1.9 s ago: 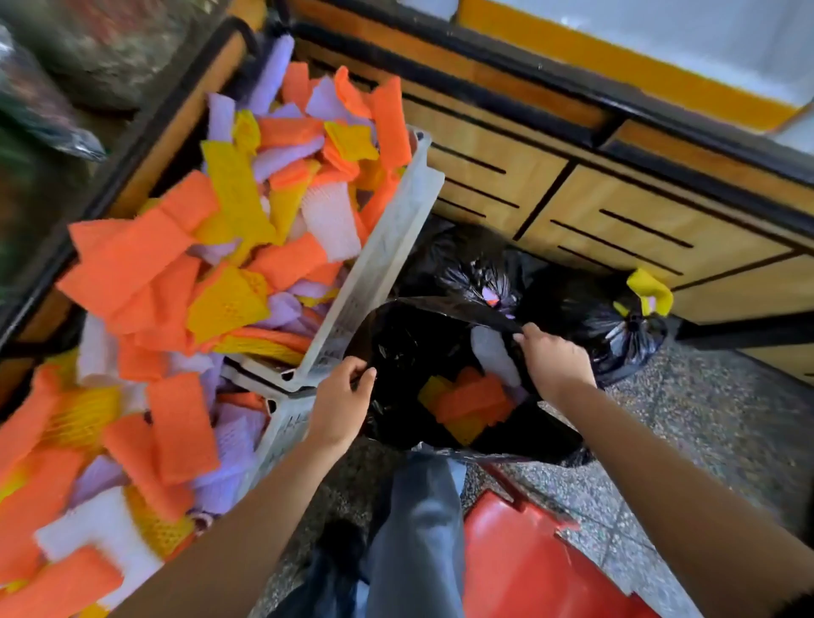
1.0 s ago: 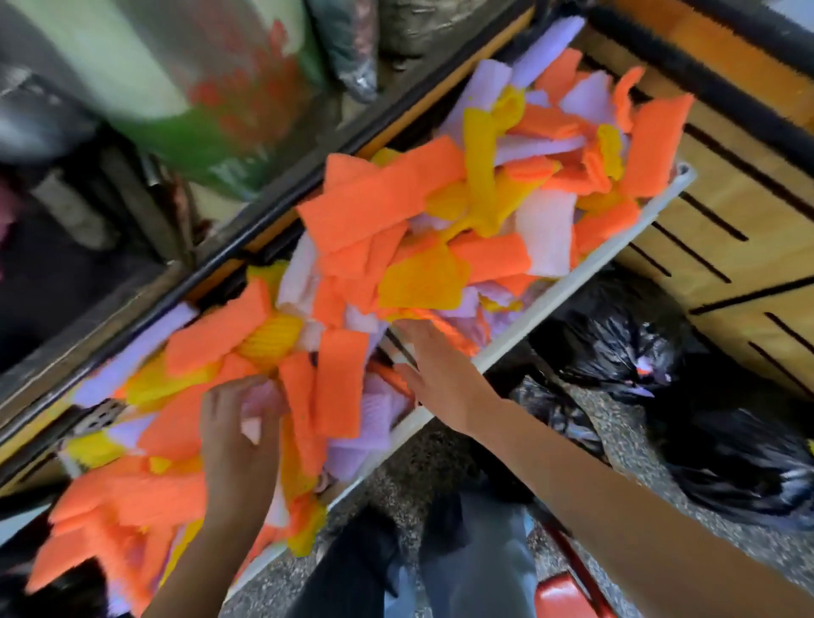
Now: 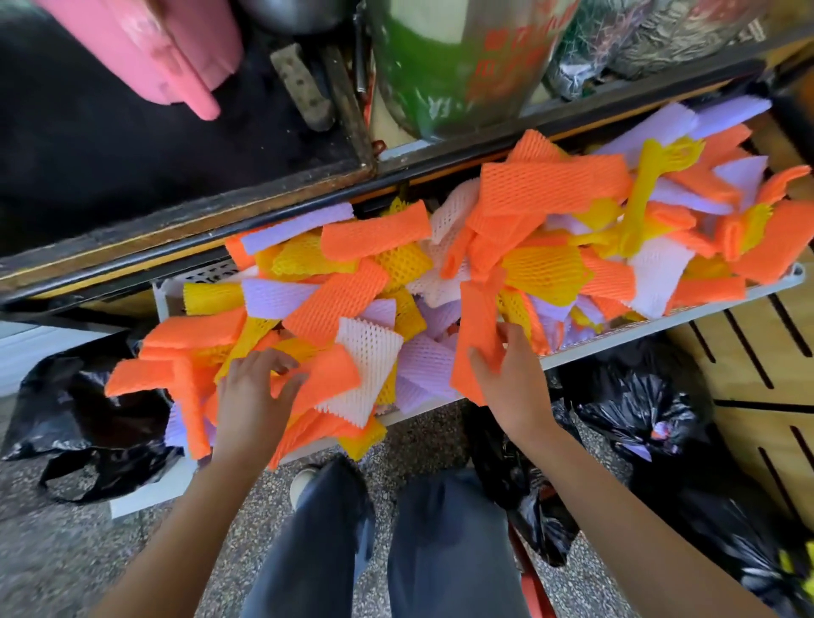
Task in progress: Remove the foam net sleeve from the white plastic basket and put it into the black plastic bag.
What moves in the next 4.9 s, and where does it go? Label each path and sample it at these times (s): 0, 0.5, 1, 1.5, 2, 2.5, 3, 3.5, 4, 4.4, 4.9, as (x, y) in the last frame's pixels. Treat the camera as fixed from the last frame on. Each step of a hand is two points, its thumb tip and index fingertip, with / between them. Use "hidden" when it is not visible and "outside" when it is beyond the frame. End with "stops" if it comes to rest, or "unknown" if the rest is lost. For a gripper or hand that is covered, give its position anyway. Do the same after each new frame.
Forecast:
black plastic bag: (524, 484) (524, 484) (524, 484) (524, 484) (546, 463) (523, 448) (559, 447) (544, 432) (551, 418) (528, 399) (528, 399)
orange foam net sleeve: (477, 342) (456, 337) (499, 337) (601, 339) (723, 498) (626, 510) (570, 451) (559, 400) (537, 414) (537, 414) hidden
orange foam net sleeve: (318, 380) (430, 375) (480, 375) (580, 350) (694, 496) (611, 506) (567, 466) (555, 408) hidden hidden hidden
white foam net sleeve: (359, 370) (359, 370) (363, 365) (540, 377) (644, 498) (584, 523) (565, 484) (550, 429) (543, 424) (543, 424) hidden
left hand: (300, 376)/(293, 370) (429, 396)/(443, 369) (350, 381)/(328, 358) (543, 428)/(551, 389) (559, 465)/(568, 449) (558, 484)/(559, 446) (588, 417)/(582, 422) (569, 383)/(574, 387) (560, 380)/(565, 375) (563, 411)/(564, 404) (405, 401)/(394, 363)
right hand: (471, 345)/(489, 322) (430, 381)/(452, 341) (484, 370)/(500, 338) (542, 400)/(565, 376) (660, 498)/(669, 512) (595, 516)/(610, 522) (574, 481)/(584, 458) (555, 415)/(559, 399) (578, 397)/(581, 397) (600, 400)/(600, 387) (468, 384)/(477, 343)

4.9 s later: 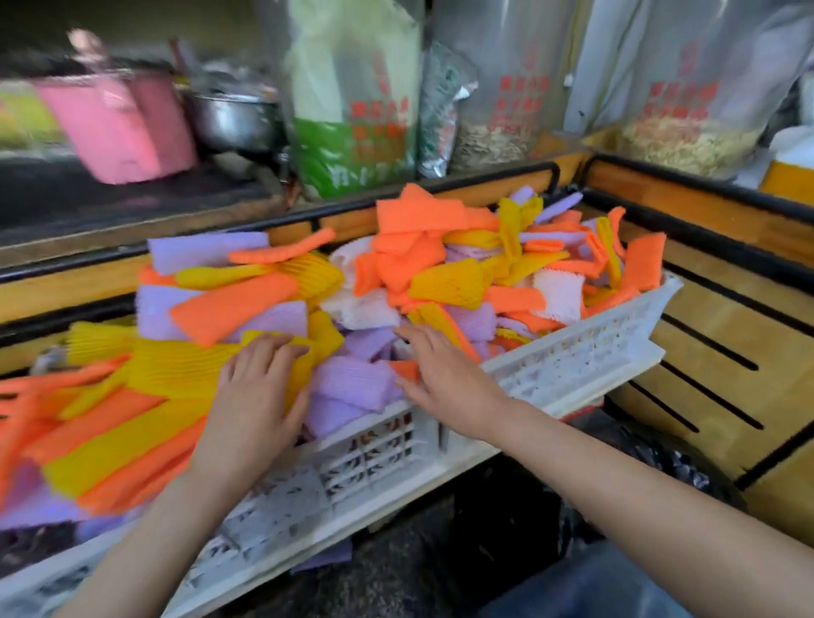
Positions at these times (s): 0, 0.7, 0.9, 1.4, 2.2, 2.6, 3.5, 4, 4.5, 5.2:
black plastic bag: (502, 529) (502, 529) (502, 529) (502, 529) (502, 529) (502, 529) (502, 529) (526, 560) (513, 577) outside
yellow foam net sleeve: (290, 363) (285, 315) (352, 355) (334, 416) (353, 408) (451, 426) (728, 546) (700, 557) (552, 615) outside
bunch of orange and yellow foam net sleeves: (134, 456) (134, 456) (134, 456) (134, 456) (165, 353) (411, 372) (672, 528) (645, 548) outside outside
purple foam net sleeve: (352, 381) (369, 323) (356, 298) (342, 392) stops
left hand: (310, 392)/(300, 360) (268, 347)/(267, 312) (362, 417)/(352, 352) (282, 468)/(292, 412) (177, 400)/(143, 368) (395, 436)/(391, 369) (566, 552)/(560, 508) (546, 548)/(546, 540) (466, 558)/(474, 561) outside
right hand: (391, 381)/(392, 330) (375, 329)/(381, 335) (341, 326)/(323, 358) (319, 405)/(321, 403) (340, 400)/(359, 370) (416, 446)/(442, 389) (675, 525)/(734, 535) (649, 548)/(703, 542) outside/(539, 575) outside/(447, 613)

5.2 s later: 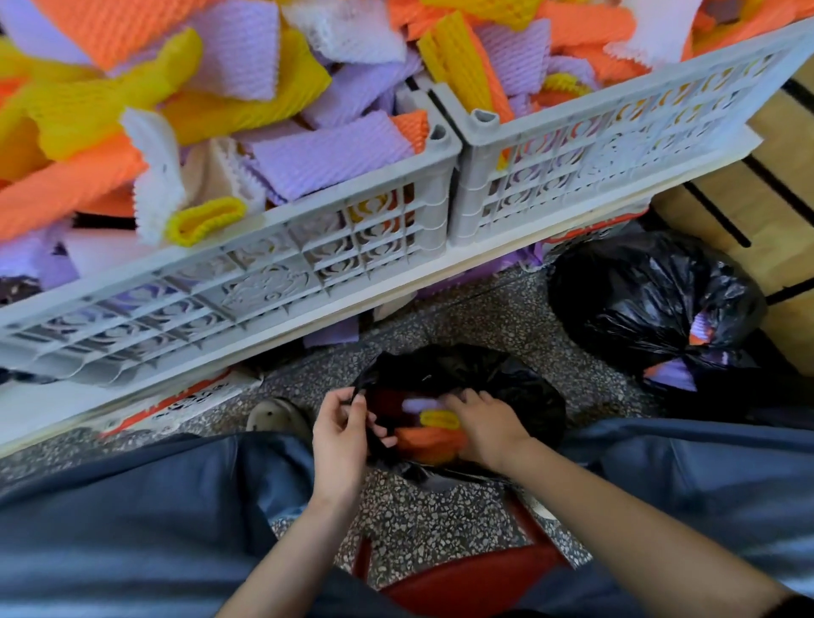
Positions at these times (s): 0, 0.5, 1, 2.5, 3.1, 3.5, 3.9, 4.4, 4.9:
black plastic bag: (458, 410) (440, 430) (452, 447) stops
bunch of orange and yellow foam net sleeves: (430, 443) (408, 443) (433, 460) (433, 460) (433, 460) hidden hidden hidden hidden
purple foam net sleeve: (331, 154) (331, 154) (331, 154) (538, 305) (450, 391) (462, 362) (457, 358) (472, 363) (486, 353)
white and yellow foam net sleeves: (172, 191) (172, 191) (172, 191) (508, 318) (465, 414) (451, 381) (441, 374) (453, 379) (477, 356)
purple foam net sleeve: (332, 333) (332, 333) (332, 333) (332, 333) (332, 333) (332, 333) (351, 346) (390, 373) (462, 370)
left hand: (355, 397)/(361, 399) (347, 414)/(349, 400) (220, 238)/(87, 140) (516, 351)/(524, 325) (413, 377)/(409, 369) (360, 355)/(352, 337) (368, 361)/(356, 348) (388, 376)/(377, 363) (458, 373)/(457, 364)
right hand: (453, 435)/(440, 384) (413, 425)/(407, 389) (312, 208)/(315, 124) (522, 322)/(523, 325) (447, 391)/(454, 389) (460, 373)/(471, 367) (451, 369)/(465, 361) (463, 375)/(478, 369) (461, 364)/(480, 362)

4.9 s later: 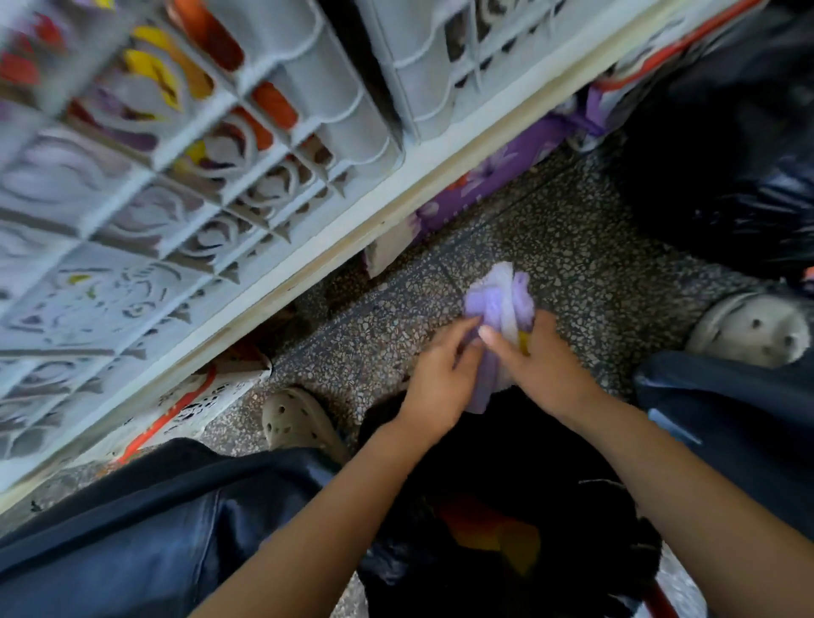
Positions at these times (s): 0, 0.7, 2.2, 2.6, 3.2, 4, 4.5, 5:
black plastic bag: (509, 516) (502, 550) (372, 553) (351, 493) (357, 426) (373, 403) (373, 401) (382, 392)
purple foam net sleeve: (523, 299) (621, 310) (395, 466) (396, 329) (364, 312) (339, 349) (327, 358) (327, 358)
white and yellow foam net sleeves: (506, 312) (536, 312) (364, 474) (370, 340) (328, 307) (352, 345) (365, 366) (365, 366)
purple foam net sleeve: (486, 338) (549, 411) (401, 566) (382, 441) (324, 384) (326, 398) stops
left hand: (479, 345)/(481, 325) (468, 545)/(449, 512) (295, 422)/(290, 417) (299, 421)/(314, 446) (251, 419)/(256, 421) (265, 417)/(272, 413) (265, 412)/(270, 409) (263, 406)/(268, 404)
right hand: (482, 330)/(515, 317) (551, 373)/(609, 333) (402, 526)/(426, 481) (399, 390)/(427, 335) (347, 368)/(380, 316) (353, 386)/(355, 343) (409, 387)/(433, 357) (407, 388)/(424, 377)

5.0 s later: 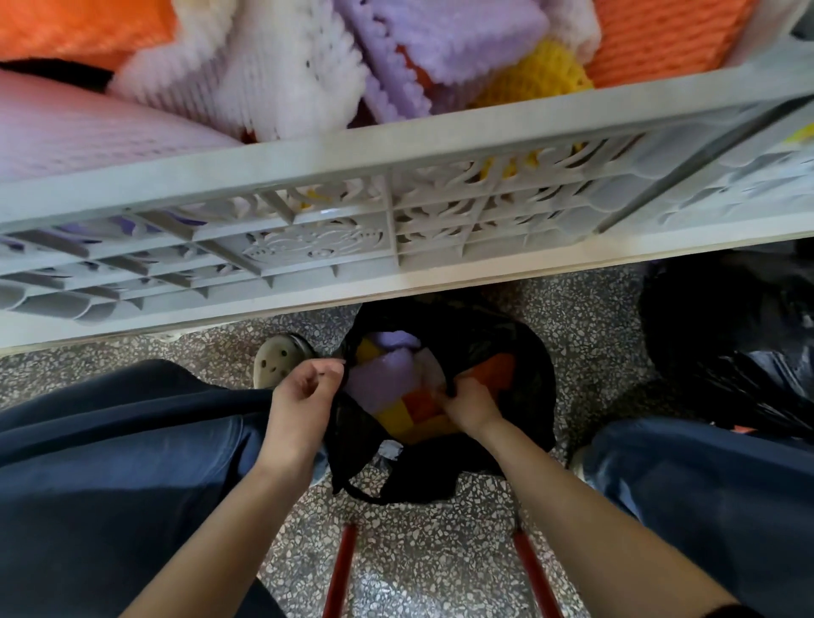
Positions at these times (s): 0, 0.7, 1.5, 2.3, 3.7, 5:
black plastic bag: (443, 398) (450, 394) (518, 365) (547, 390) (457, 422) (432, 498)
left hand: (336, 368)/(346, 369) (347, 351)/(339, 340) (475, 341)/(468, 320) (475, 331)/(454, 345) (320, 362)/(314, 377) (111, 17)/outside
right hand: (433, 393)/(444, 388) (612, 361)/(614, 374) (685, 257)/(672, 241) (548, 512)/(518, 453) (663, 393)/(663, 429) outside

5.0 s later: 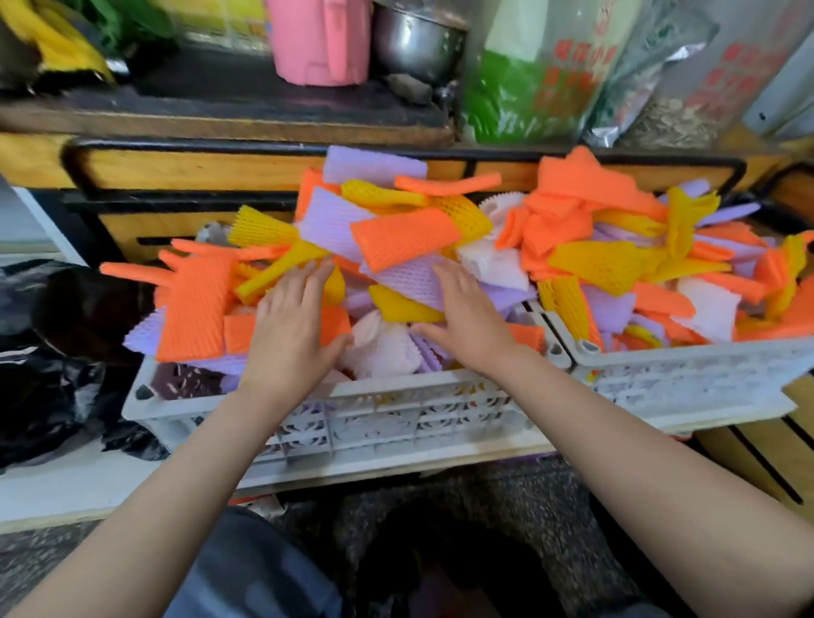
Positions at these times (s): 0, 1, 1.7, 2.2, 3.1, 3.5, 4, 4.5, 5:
black plastic bag: (452, 567) (452, 567) (452, 567) (452, 567) outside outside outside (388, 596) (388, 596)
long yellow foam net sleeve: (407, 306) (493, 351) (526, 391) (579, 457) outside (497, 534) (432, 593) hidden hidden
yellow foam net sleeve: (328, 283) (450, 266) (514, 347) (586, 396) outside (485, 538) (422, 604) hidden hidden
orange foam net sleeve: (404, 237) (418, 290) (426, 306) (565, 369) outside (485, 574) outside outside hidden
orange foam net sleeve: (282, 330) (282, 330) (282, 330) (282, 330) (282, 330) (282, 330) (282, 330) (282, 330) (295, 304)
left hand: (345, 339)/(326, 268) (398, 316)/(434, 275) (425, 334)/(395, 301) (518, 434)/(567, 368) (410, 580)/(405, 557) (397, 563)/(398, 541) (377, 530)/(382, 503) (275, 345)/(248, 309) (222, 294)/(209, 271)
right hand: (413, 322)/(433, 264) (487, 329)/(523, 343) (522, 348)/(526, 343) (588, 384)/(563, 391) outside (493, 561)/(514, 534) (443, 538)/(438, 509) (334, 355)/(342, 312) (335, 310)/(350, 309)

